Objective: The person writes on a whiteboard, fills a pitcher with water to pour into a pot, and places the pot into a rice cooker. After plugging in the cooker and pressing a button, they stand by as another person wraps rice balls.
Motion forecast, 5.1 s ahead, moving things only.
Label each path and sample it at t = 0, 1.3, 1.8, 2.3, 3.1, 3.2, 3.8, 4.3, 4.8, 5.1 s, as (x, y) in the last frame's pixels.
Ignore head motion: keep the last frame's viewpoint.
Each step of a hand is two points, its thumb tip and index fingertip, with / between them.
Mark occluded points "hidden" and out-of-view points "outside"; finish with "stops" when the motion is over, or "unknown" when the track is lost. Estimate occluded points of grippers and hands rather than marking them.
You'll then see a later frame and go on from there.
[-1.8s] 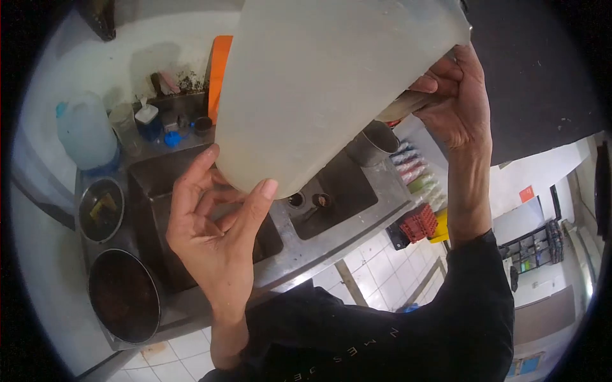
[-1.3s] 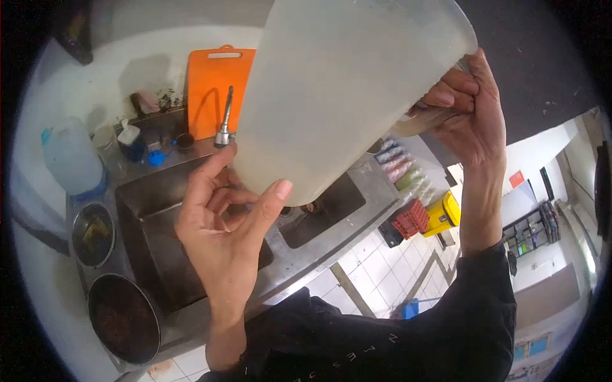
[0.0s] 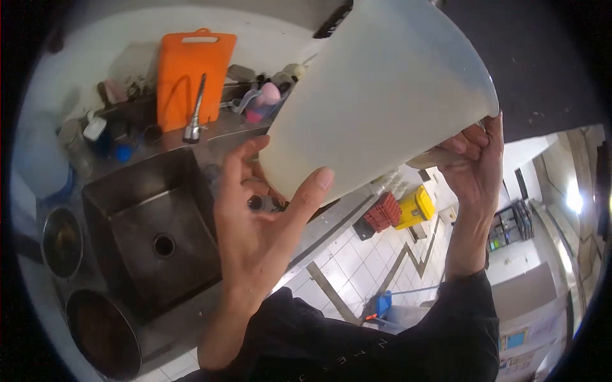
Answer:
translucent plastic pitcher: (378, 110) (220, 222) (233, 221) (237, 222) (228, 195) (225, 194) (230, 215) (236, 213) (223, 193) (218, 183)
left hand: (327, 176)/(272, 143) (227, 259)/(227, 257) (236, 259)/(242, 255) (244, 258)/(246, 256) (217, 243)/(204, 227) (217, 241)/(210, 229) (240, 253)/(250, 252) (244, 251)/(253, 251) (217, 238)/(204, 223) (207, 234)/(188, 211)
right hand: (491, 104)/(481, 139) (231, 193)/(243, 213) (245, 188)/(258, 202) (247, 191)/(272, 210) (307, 171)/(298, 191) (293, 161)/(297, 188) (232, 165)/(272, 185) (239, 163)/(280, 183) (295, 164)/(300, 189) (311, 149)/(305, 175)

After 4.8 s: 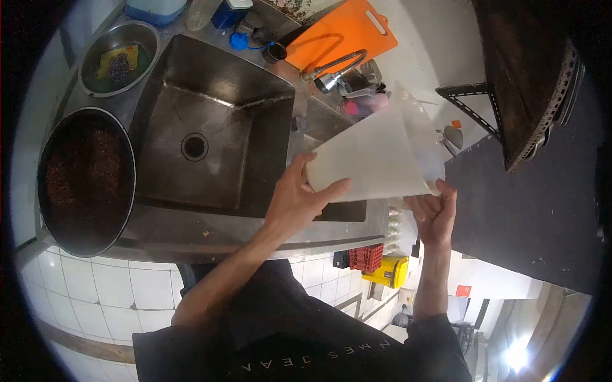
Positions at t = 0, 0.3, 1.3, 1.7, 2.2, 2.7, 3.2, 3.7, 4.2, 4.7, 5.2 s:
translucent plastic pitcher: (378, 156) (390, 148) (372, 166) (373, 157) (391, 130) (402, 123) (406, 120) (419, 123) (388, 123) (145, 194) (96, 180)
left hand: (349, 184)/(317, 161) (359, 175)/(324, 142) (355, 200)/(335, 204) (353, 197)/(329, 195) (367, 164)/(321, 139) (374, 156)/(332, 124) (372, 156)/(323, 113) (395, 179)/(337, 136) (355, 193)/(293, 145) (128, 283)/(129, 273) (73, 265)/(58, 250)
right hand: (443, 180)/(434, 197) (459, 180)/(445, 191) (428, 125)/(444, 160) (431, 130)/(446, 166) (463, 159)/(452, 178) (478, 161)/(469, 191) (482, 160)/(472, 183) (493, 152)/(483, 177) (473, 143)/(458, 149) (192, 153)/(239, 182) (70, 157)/(130, 149)

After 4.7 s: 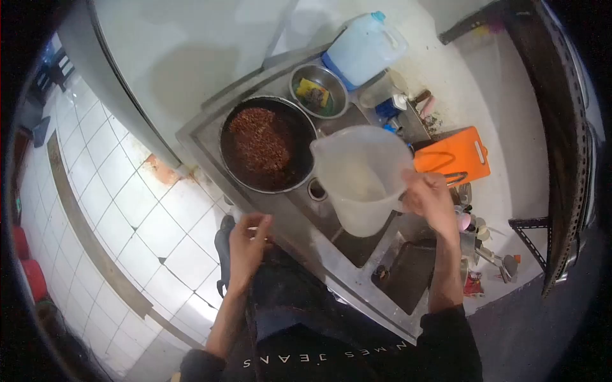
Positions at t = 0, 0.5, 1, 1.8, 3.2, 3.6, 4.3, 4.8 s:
translucent plastic pitcher: (363, 177) (326, 145) (297, 107) (311, 118) (361, 199) (394, 198) (446, 326) (440, 327)
left hand: (272, 218)/(267, 217) (232, 174)/(220, 157) (232, 175)/(220, 156) (232, 175)/(220, 158) (240, 171)/(230, 158) (234, 169)/(224, 158) (215, 160)/(212, 151) (236, 160)/(228, 155)
right hand: (406, 173)/(409, 197) (335, 130)/(360, 154) (297, 95)/(332, 110) (285, 143)/(316, 135) (359, 212)/(351, 214) (390, 220)/(381, 219) (432, 332)/(430, 335) (430, 333)/(431, 336)

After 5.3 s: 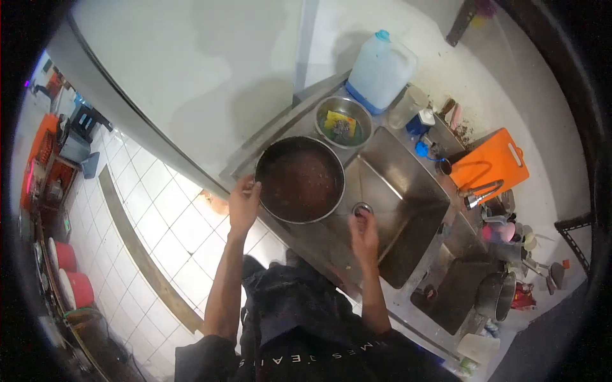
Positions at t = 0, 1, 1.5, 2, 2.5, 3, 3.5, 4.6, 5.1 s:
dark pot of red rice: (299, 180) (212, 225) (122, 224) (83, 177) (69, 140) (69, 113) (64, 102) (71, 74) (76, 62)
left hand: (258, 184)/(253, 178) (163, 229)/(163, 223) (96, 235)/(97, 233) (66, 192)/(67, 192) (56, 152)/(57, 154) (59, 122)/(58, 124) (56, 109)/(56, 111) (65, 80)/(64, 81) (70, 66)/(69, 67)
right hand: (358, 221)/(364, 216) (247, 229)/(251, 217) (131, 213)/(135, 204) (86, 157)/(91, 152) (71, 125)/(75, 121) (71, 99)/(75, 97) (66, 90)/(69, 89) (73, 65)/(75, 64) (79, 56)/(81, 54)

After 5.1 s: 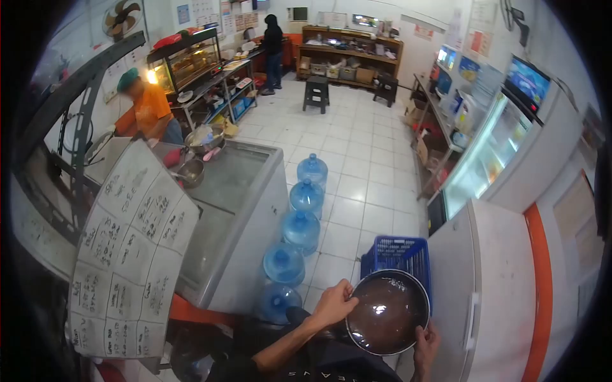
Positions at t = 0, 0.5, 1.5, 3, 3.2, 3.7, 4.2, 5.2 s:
dark pot of red rice: (387, 311) (402, 183) (360, 91) (250, 78) (236, 79) (219, 84) (213, 84) (216, 79)
left hand: (356, 300)/(349, 293) (381, 173)/(374, 173) (348, 88)/(345, 91) (246, 81)/(245, 84) (233, 81)/(233, 84) (214, 87)/(214, 90) (208, 88)/(209, 90) (215, 83)/(216, 83)
right hand: (418, 330)/(424, 316) (427, 191)/(428, 194) (378, 94)/(376, 92) (256, 73)/(252, 75) (241, 75)/(236, 77) (225, 78)/(221, 80) (219, 79)/(215, 81) (219, 75)/(214, 77)

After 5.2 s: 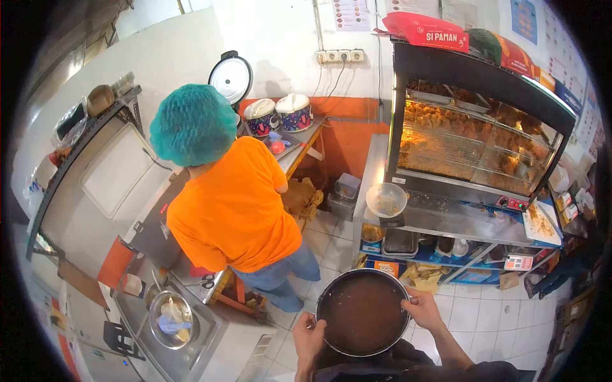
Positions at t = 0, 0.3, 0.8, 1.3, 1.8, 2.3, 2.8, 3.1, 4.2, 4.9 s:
dark pot of red rice: (363, 312) (351, 323) (346, 299) (348, 291) (348, 297) (352, 302) (354, 304) (357, 300) (342, 211) (306, 145)
left hand: (321, 322)/(316, 327) (309, 334)/(305, 339) (306, 313)/(301, 317) (309, 305)/(304, 309) (308, 311)/(303, 315) (310, 317)/(305, 320) (314, 318)/(307, 321) (317, 312)/(312, 316) (309, 216)/(305, 220) (281, 150)/(279, 152)
right hand: (403, 303)/(399, 288) (392, 310)/(386, 294) (385, 287)/(380, 272) (385, 280)/(380, 264) (387, 285)/(380, 271) (391, 291)/(386, 277) (392, 293)/(388, 277) (396, 291)/(390, 275) (375, 206)/(371, 198) (332, 139)/(328, 135)

